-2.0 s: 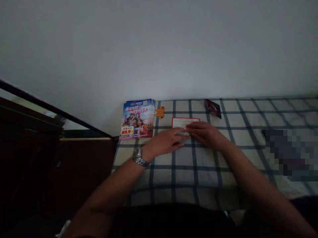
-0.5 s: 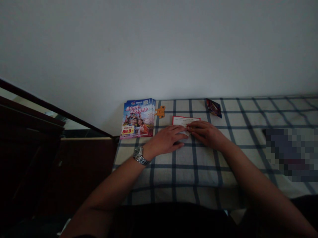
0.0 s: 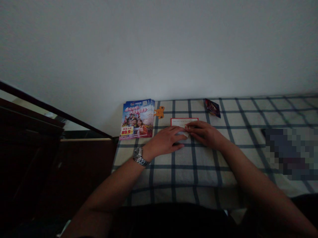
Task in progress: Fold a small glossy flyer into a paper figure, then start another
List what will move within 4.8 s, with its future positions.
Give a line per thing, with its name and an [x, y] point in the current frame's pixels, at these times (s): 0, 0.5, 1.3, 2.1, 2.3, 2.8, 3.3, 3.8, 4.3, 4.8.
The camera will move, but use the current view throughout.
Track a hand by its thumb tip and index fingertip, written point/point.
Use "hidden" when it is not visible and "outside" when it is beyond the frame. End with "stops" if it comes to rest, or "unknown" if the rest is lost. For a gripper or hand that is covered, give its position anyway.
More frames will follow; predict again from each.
right hand: [192, 135]/[185, 131] [192, 134]/[185, 131] [192, 134]/[185, 132] [191, 135]/[185, 132] [191, 134]/[185, 132] [190, 135]/[186, 130] [191, 135]/[192, 135] [192, 135]/[191, 136] [194, 126]/[195, 127] [197, 120]/[199, 123]

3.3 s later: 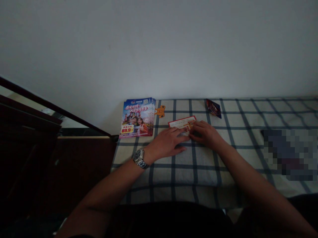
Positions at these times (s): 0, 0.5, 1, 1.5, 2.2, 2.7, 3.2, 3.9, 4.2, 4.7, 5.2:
left hand: [185, 148]/[189, 139] [185, 149]/[189, 141] [185, 149]/[189, 141] [186, 149]/[189, 140] [186, 149]/[189, 140] [186, 150]/[190, 141] [186, 150]/[190, 141] [184, 147]/[190, 140] [180, 144]/[187, 137] [182, 139]/[184, 137] [181, 133]/[181, 127]
right hand: [190, 135]/[191, 135] [192, 134]/[191, 135] [195, 126]/[195, 127] [197, 120]/[199, 122] [197, 121]/[198, 123] [197, 121]/[199, 122] [191, 132]/[189, 131] [190, 133]/[188, 131] [190, 133]/[187, 132] [189, 134]/[187, 133] [187, 136]/[185, 134]

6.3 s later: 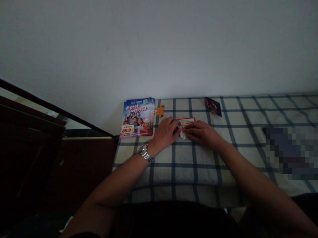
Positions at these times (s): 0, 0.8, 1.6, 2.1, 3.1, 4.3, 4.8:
left hand: [180, 129]/[180, 126] [180, 129]/[179, 125] [183, 134]/[184, 130] [184, 138]/[188, 129] [182, 140]/[189, 132] [182, 145]/[187, 139] [183, 144]/[187, 137]
right hand: [188, 136]/[184, 134] [187, 137]/[183, 133] [189, 134]/[185, 132] [191, 131]/[188, 129] [191, 130]/[185, 126] stops

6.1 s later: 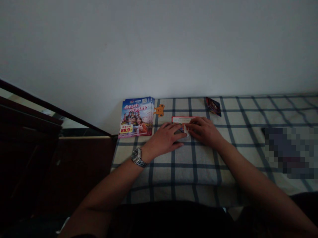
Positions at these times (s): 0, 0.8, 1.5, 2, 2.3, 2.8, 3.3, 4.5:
left hand: [183, 145]/[187, 136] [181, 145]/[186, 138] [181, 146]/[187, 138] [182, 145]/[187, 138] [183, 145]/[188, 137] [183, 144]/[188, 138] [180, 142]/[188, 135] [179, 140]/[185, 134]

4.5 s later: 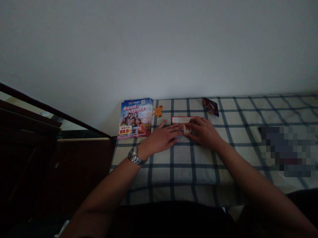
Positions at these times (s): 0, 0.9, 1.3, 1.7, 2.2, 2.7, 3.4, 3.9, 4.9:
left hand: [178, 140]/[184, 135] [175, 135]/[182, 131] [172, 133]/[179, 129] [170, 131]/[177, 126] [169, 129]/[175, 124] [171, 128]/[175, 124] [180, 140]/[187, 133] [181, 140]/[187, 133] [179, 135]/[180, 127]

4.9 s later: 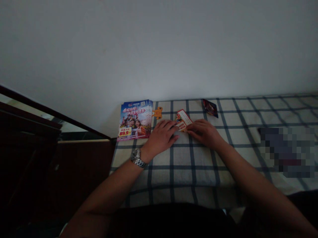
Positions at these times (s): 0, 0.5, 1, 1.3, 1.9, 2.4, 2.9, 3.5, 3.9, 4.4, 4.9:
folded glossy flyer with red border: [183, 122] [183, 126] [182, 134] stops
right hand: [189, 132]/[186, 131] [188, 134]/[184, 133] [188, 135]/[183, 130] [189, 134]/[184, 131] [188, 135]/[183, 131] [186, 140]/[182, 132] [187, 137]/[184, 135] [187, 136]/[184, 135] [186, 134]/[185, 130] stops

